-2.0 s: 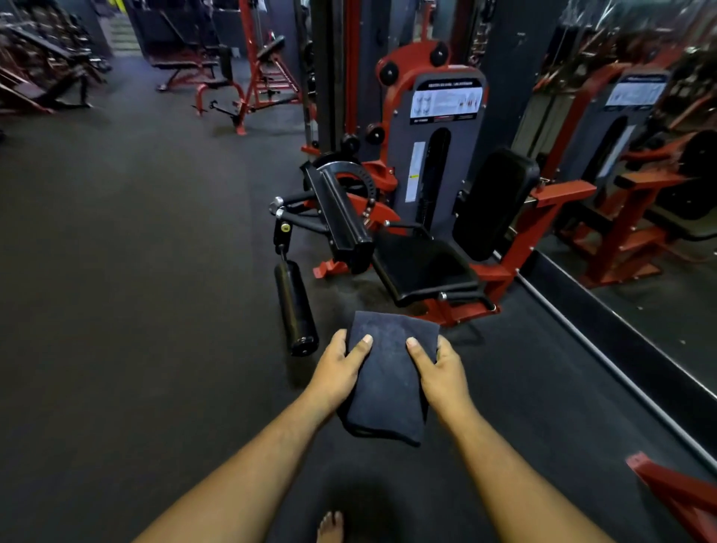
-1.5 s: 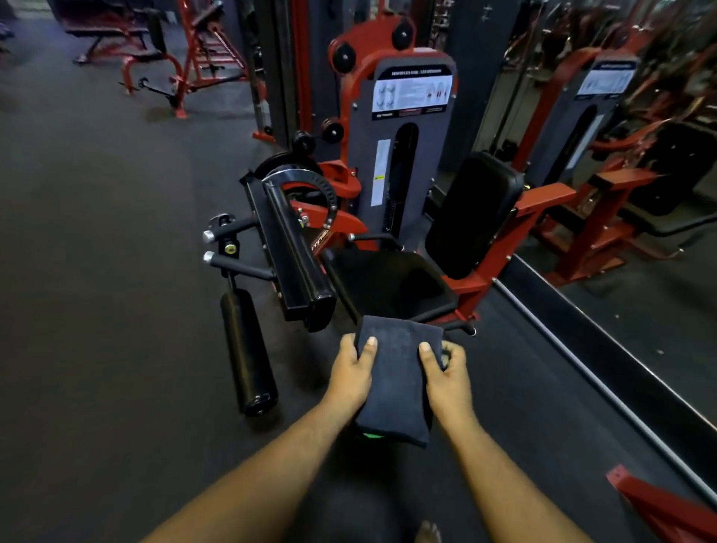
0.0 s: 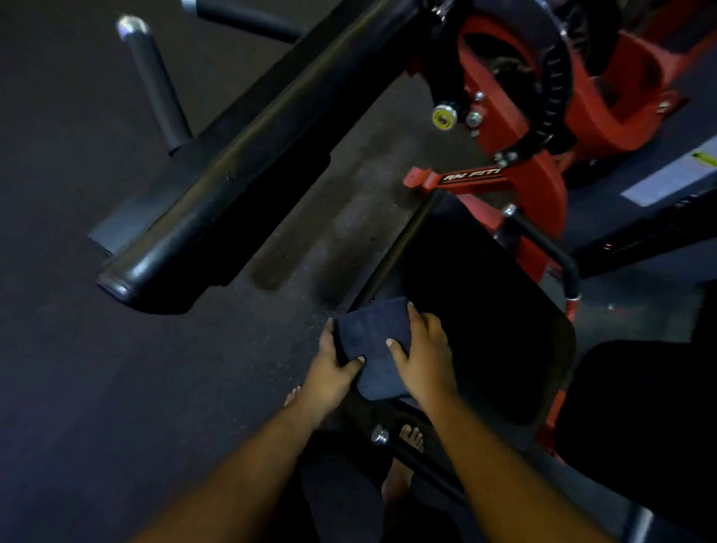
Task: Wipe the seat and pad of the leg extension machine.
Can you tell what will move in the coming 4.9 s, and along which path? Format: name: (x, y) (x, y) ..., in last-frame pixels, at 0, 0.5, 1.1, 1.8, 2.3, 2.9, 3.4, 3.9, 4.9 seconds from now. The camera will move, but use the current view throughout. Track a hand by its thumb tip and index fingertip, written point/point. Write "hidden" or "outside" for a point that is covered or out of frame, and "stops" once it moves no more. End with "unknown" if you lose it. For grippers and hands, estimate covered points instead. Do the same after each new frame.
dark gray folded cloth: (375, 345) (373, 317) (378, 314) (461, 266) (449, 235) (424, 232) (423, 290) (430, 336) (378, 364)
left hand: (363, 359)/(335, 321) (348, 348)/(329, 319) (360, 324)/(331, 298) (398, 329)/(382, 293) (400, 330)/(383, 290) (399, 331)/(382, 289) (400, 328)/(379, 287) (400, 330)/(383, 290) (356, 338)/(353, 303)
right hand: (389, 341)/(412, 306) (352, 331)/(348, 304) (359, 338)/(351, 309) (441, 270)/(447, 243) (424, 230)/(437, 205) (396, 238)/(400, 223) (402, 290)/(416, 260) (400, 336)/(422, 304) (338, 384)/(341, 353)

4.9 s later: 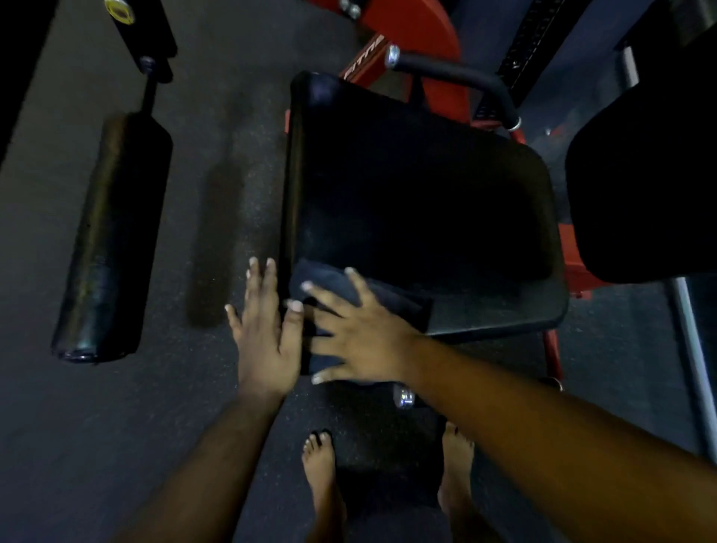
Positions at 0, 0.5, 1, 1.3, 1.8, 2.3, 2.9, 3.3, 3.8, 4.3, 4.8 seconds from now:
dark gray folded cloth: (353, 317) (434, 304) (468, 301) (530, 263) (497, 247) (496, 217) (474, 285) (430, 248) (424, 227) (485, 272) (444, 189)
left hand: (294, 300)/(269, 262) (382, 290)/(367, 243) (402, 287)/(385, 239) (382, 250)/(365, 202) (385, 251)/(370, 198) (382, 252)/(369, 202) (384, 251)/(368, 203) stops
right hand: (319, 371)/(301, 333) (382, 323)/(387, 275) (436, 292)/(453, 258) (515, 238)/(542, 218) (477, 221)/(504, 204) (468, 196)/(495, 179) (449, 276)/(467, 245) (399, 234)/(417, 200) (400, 224)/(406, 183) (461, 263)/(479, 236) (416, 178)/(430, 148)

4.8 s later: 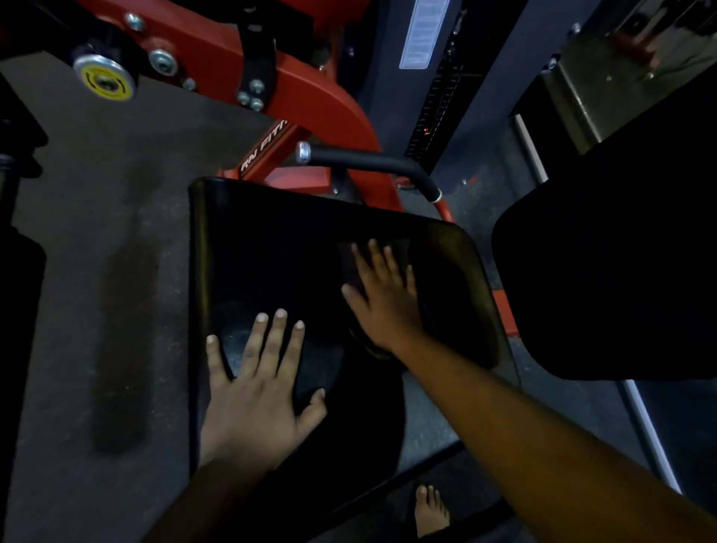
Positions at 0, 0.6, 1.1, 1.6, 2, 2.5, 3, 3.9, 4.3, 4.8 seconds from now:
dark gray folded cloth: (379, 291) (380, 416) (330, 393) (286, 385) (261, 368) (245, 328) (269, 228) (407, 243) (403, 275) (284, 255)
left hand: (320, 392)/(292, 330) (291, 391)/(267, 332) (260, 389)/(225, 337) (221, 394)/(176, 347) (184, 437)/(155, 387) (198, 386)/(165, 343) (259, 281)/(221, 242) (284, 287)/(241, 245) (292, 292)/(260, 247) (252, 286)/(212, 242)
right hand: (347, 284)/(357, 246) (343, 431)/(346, 375) (287, 408)/(287, 352) (250, 405)/(238, 348) (219, 380)/(222, 321) (210, 334)/(202, 285) (239, 226)/(239, 186) (383, 232)/(393, 206) (381, 279)/(386, 246) (254, 255)/(258, 211)

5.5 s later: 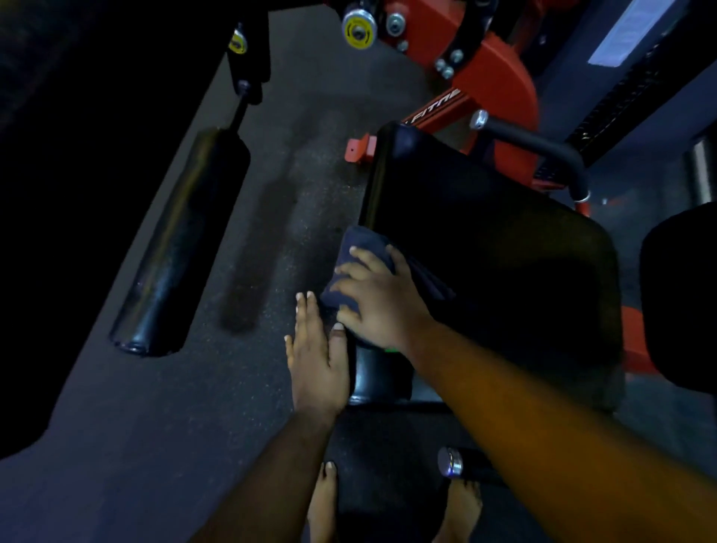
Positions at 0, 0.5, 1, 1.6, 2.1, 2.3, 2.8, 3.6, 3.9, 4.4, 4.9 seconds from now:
dark gray folded cloth: (375, 280) (369, 399) outside outside outside outside outside outside outside outside outside
left hand: (335, 326)/(310, 294) (339, 389)/(351, 402) outside unknown
right hand: (345, 311)/(340, 292) (369, 430)/(347, 409) outside/(294, 390) outside outside/(17, 7) outside/(54, 284) outside outside outside outside outside

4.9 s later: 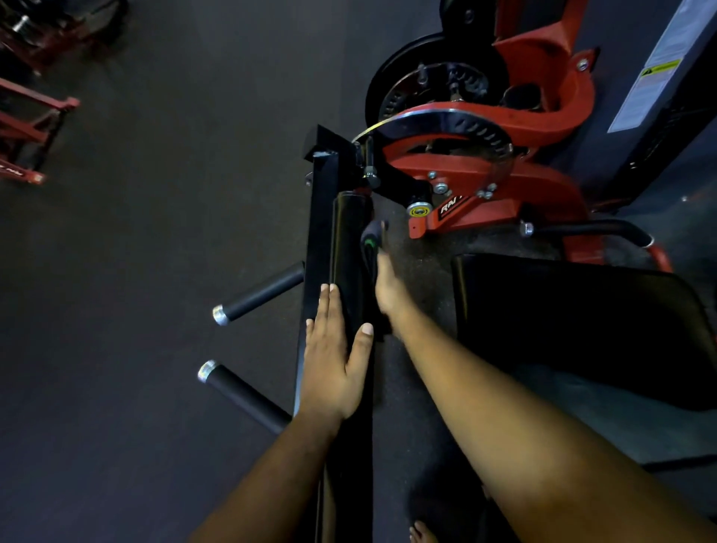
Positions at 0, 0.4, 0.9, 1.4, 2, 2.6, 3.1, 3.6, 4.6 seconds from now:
dark gray folded cloth: (373, 255) (360, 229) (351, 241) (358, 288) outside outside outside (245, 503) (319, 370)
left hand: (364, 325)/(333, 284) (363, 325)/(330, 285) (336, 338)/(306, 304) (333, 391)/(307, 347) outside outside outside (234, 490)/(245, 476) (302, 346)/(304, 332)
right hand: (372, 242)/(369, 245) (350, 222)/(372, 191) (323, 266)/(321, 223) (347, 300)/(363, 258) outside outside outside (251, 472)/(263, 470) (309, 359)/(331, 339)

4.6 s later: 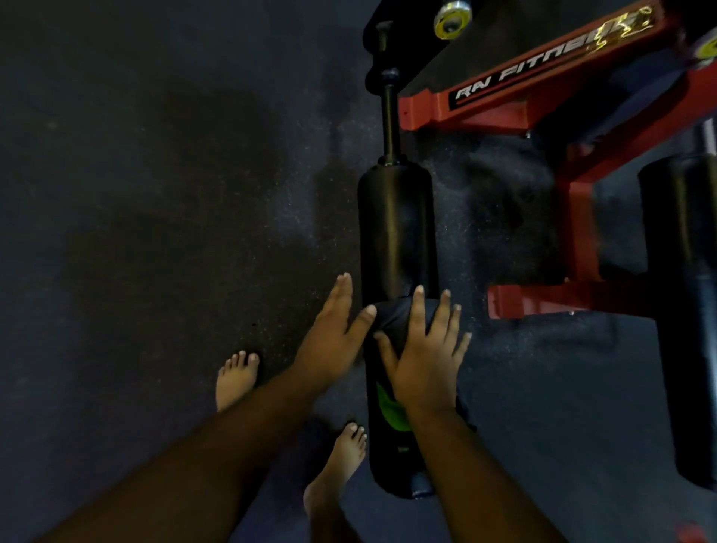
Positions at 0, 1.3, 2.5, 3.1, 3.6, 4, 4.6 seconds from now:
dark gray folded cloth: (409, 353) (406, 208) (401, 287) (411, 360) (415, 450) (418, 400) (410, 462)
left hand: (371, 307)/(347, 273) (366, 237)/(346, 214) (340, 254)/(325, 231) (342, 302)/(326, 272) (351, 368)/(330, 336) (362, 403)/(341, 369) (348, 420)/(329, 388)
right hand: (378, 331)/(423, 290) (379, 190)/(400, 152) (360, 312)/(358, 265) (373, 402)/(362, 367) (383, 487)/(370, 449) (390, 409)/(406, 363) (378, 498)/(371, 452)

